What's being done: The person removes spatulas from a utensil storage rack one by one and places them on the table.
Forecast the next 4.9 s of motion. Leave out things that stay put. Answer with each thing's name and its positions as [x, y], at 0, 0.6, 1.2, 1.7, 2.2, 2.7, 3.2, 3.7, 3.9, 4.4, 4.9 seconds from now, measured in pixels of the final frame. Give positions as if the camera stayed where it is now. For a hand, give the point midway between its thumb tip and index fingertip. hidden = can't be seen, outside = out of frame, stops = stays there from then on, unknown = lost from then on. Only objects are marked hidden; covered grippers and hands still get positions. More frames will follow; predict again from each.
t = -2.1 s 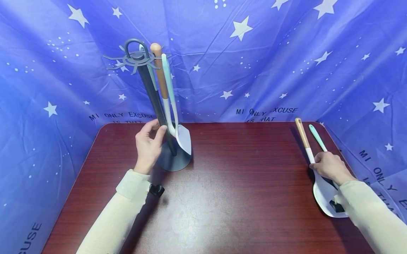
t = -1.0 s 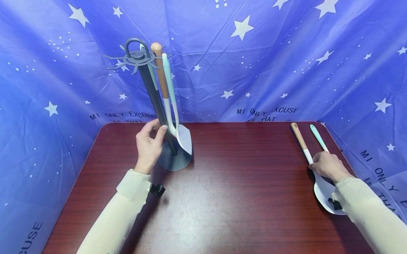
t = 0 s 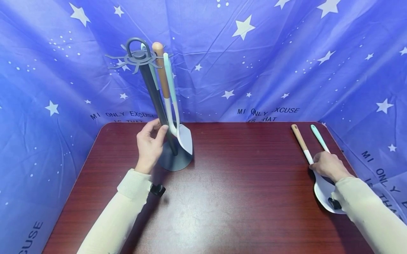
right hand: [320, 167] [320, 167] [320, 167] [320, 167] [321, 165] [311, 165] [297, 165] [284, 164] [279, 163] [267, 161] [259, 157]

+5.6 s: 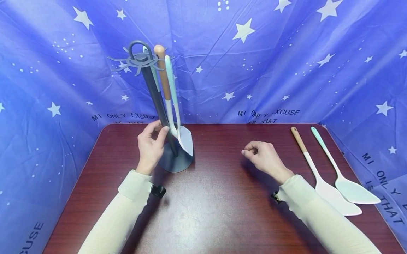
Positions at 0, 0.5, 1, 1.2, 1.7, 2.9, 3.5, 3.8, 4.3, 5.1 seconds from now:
right hand: [249, 153] [243, 149] [240, 148] [238, 147] [231, 143] [217, 137] [206, 135] [200, 133] [193, 131] [185, 124]

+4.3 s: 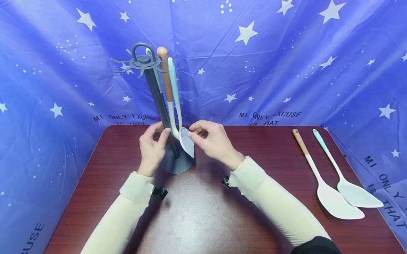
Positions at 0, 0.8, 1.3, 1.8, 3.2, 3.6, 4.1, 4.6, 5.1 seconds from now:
spatula with mint-green handle: [179, 113] [179, 113] [179, 113] [179, 114] [175, 120] stops
right hand: [194, 132] [187, 125] [184, 124] [183, 127] [181, 134] [180, 137] [179, 139] [180, 138] [181, 136]

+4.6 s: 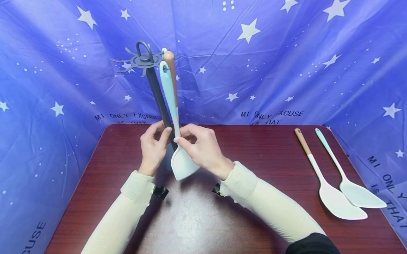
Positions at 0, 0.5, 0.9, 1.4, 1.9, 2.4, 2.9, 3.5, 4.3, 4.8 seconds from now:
spatula with mint-green handle: [175, 120] [176, 119] [178, 119] [182, 120] [190, 120] [200, 121] [208, 124] [223, 124] [236, 128] [242, 131]
right hand: [182, 138] [183, 135] [183, 135] [186, 136] [194, 136] [203, 137] [211, 138] [224, 136] [237, 138] [242, 141]

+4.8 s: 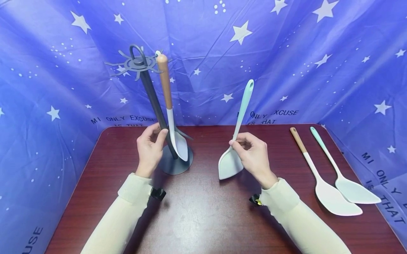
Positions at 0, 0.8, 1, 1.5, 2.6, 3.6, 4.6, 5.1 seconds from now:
spatula with mint-green handle: [237, 131] [244, 133] [245, 134] [253, 136] [272, 140] [284, 151] [288, 163] [288, 165]
right hand: [237, 141] [245, 143] [246, 144] [253, 145] [274, 149] [289, 157] [294, 167] [294, 169]

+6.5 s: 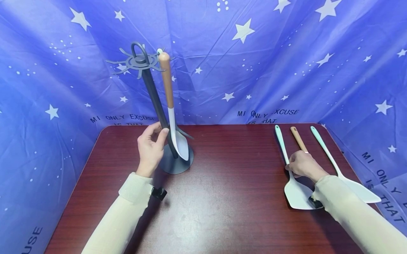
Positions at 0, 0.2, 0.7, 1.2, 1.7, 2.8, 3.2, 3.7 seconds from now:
right hand: [295, 170] [295, 170] [295, 170] [296, 169] [296, 168] [291, 160] [283, 155] [274, 152]

